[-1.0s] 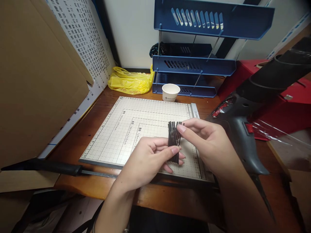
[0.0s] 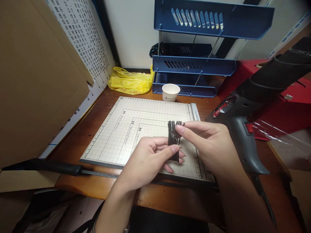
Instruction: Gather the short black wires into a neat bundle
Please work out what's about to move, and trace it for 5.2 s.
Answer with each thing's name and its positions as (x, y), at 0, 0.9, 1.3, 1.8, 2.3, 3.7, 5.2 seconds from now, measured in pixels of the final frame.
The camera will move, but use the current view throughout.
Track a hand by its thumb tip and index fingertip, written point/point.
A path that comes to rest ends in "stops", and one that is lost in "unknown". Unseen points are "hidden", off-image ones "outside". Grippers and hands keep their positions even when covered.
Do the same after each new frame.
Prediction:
right hand: (175, 125)/(176, 133) (180, 123)/(180, 136) (180, 123)/(180, 136) (179, 124)/(179, 139) (180, 127)/(178, 137) (181, 123)/(179, 134) (176, 131)/(177, 134)

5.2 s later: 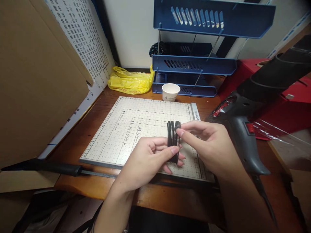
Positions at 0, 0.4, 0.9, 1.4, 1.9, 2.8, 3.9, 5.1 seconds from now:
right hand: (176, 131)/(177, 134) (176, 131)/(178, 133) (176, 130)/(175, 135) (174, 132)/(173, 132) (173, 137)/(176, 134) (172, 137)/(176, 135) (168, 139)/(173, 137) (169, 140)/(175, 135)

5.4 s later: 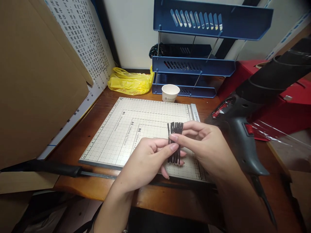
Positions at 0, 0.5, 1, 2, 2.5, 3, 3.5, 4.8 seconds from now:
left hand: (182, 145)/(188, 154) (180, 145)/(188, 157) (185, 152)/(189, 159) (184, 148)/(189, 153) (183, 147)/(187, 151) (182, 147)/(187, 150) (184, 148)/(188, 150) (181, 144)/(186, 150)
right hand: (168, 141)/(173, 135) (168, 137)/(174, 137) (167, 137)/(167, 138) (171, 133)/(174, 135) (170, 133)/(176, 130) (171, 132)/(174, 132) (169, 136)/(168, 135) (171, 134)/(168, 139)

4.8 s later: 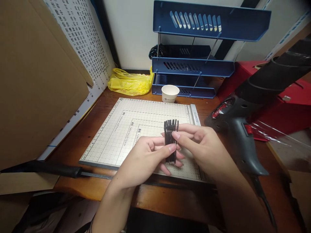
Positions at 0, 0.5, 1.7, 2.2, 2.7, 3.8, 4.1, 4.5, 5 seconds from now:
bundle of short black wires: (170, 141) (171, 141) (171, 142) (171, 142) (173, 142) (174, 147) (173, 147) (172, 156) (171, 157)
left hand: (181, 145)/(185, 151) (182, 146)/(185, 151) (183, 148)/(186, 152) (182, 146)/(185, 151) (182, 148)/(187, 154) (175, 150)/(178, 142) (176, 148)/(174, 141) (174, 147)/(176, 134) (177, 138)/(176, 127)
right hand: (171, 134)/(167, 140) (172, 133)/(173, 145) (171, 132)/(170, 143) (171, 133)/(171, 144) (170, 136)/(174, 144) (169, 153)/(156, 147) (167, 153)/(155, 155) (165, 155)/(167, 168) (162, 154)/(161, 166)

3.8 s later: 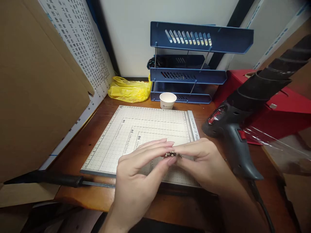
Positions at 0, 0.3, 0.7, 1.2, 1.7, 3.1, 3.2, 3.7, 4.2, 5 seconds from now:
bundle of short black wires: (172, 155) (171, 155) (171, 164) (169, 165) (169, 164) (164, 140) (164, 141) (168, 138) stops
left hand: (173, 158)/(176, 151) (173, 156)/(172, 150) (172, 155)/(173, 143) (174, 146)/(173, 135) (175, 146)/(171, 133) (167, 133)/(159, 120) (170, 135)/(160, 118) (168, 139)/(157, 121) (165, 139)/(157, 122) (166, 141)/(157, 124)
right hand: (168, 160)/(155, 156) (166, 161)/(155, 162) (163, 163)/(166, 175) (160, 162)/(160, 174) (161, 161)/(164, 175) (166, 141)/(171, 158) stops

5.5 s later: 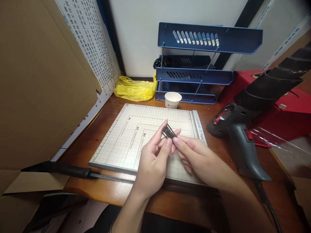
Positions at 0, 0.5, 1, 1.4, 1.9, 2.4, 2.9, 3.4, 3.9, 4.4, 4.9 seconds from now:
bundle of short black wires: (173, 137) (175, 137) (175, 138) (174, 139) (170, 141) (169, 142) (170, 144) (167, 143) (171, 149) (171, 151) (171, 152)
left hand: (172, 138)/(167, 121) (174, 138)/(177, 146) (166, 139)/(168, 141) (168, 135)/(169, 140) (172, 138)/(168, 127) (172, 139)/(174, 129) (175, 142)/(178, 130) (168, 137)/(176, 135) (170, 138)/(178, 137) (167, 137)/(174, 134) (166, 136)/(174, 135)
right hand: (172, 138)/(176, 155) (176, 138)/(178, 155) (175, 141)/(178, 157) (174, 140)/(176, 158) (171, 142)/(176, 160) (171, 144)/(171, 159) (173, 144)/(167, 156) (169, 146)/(171, 162) (167, 151)/(174, 174) (167, 151)/(173, 175) (167, 150)/(172, 175)

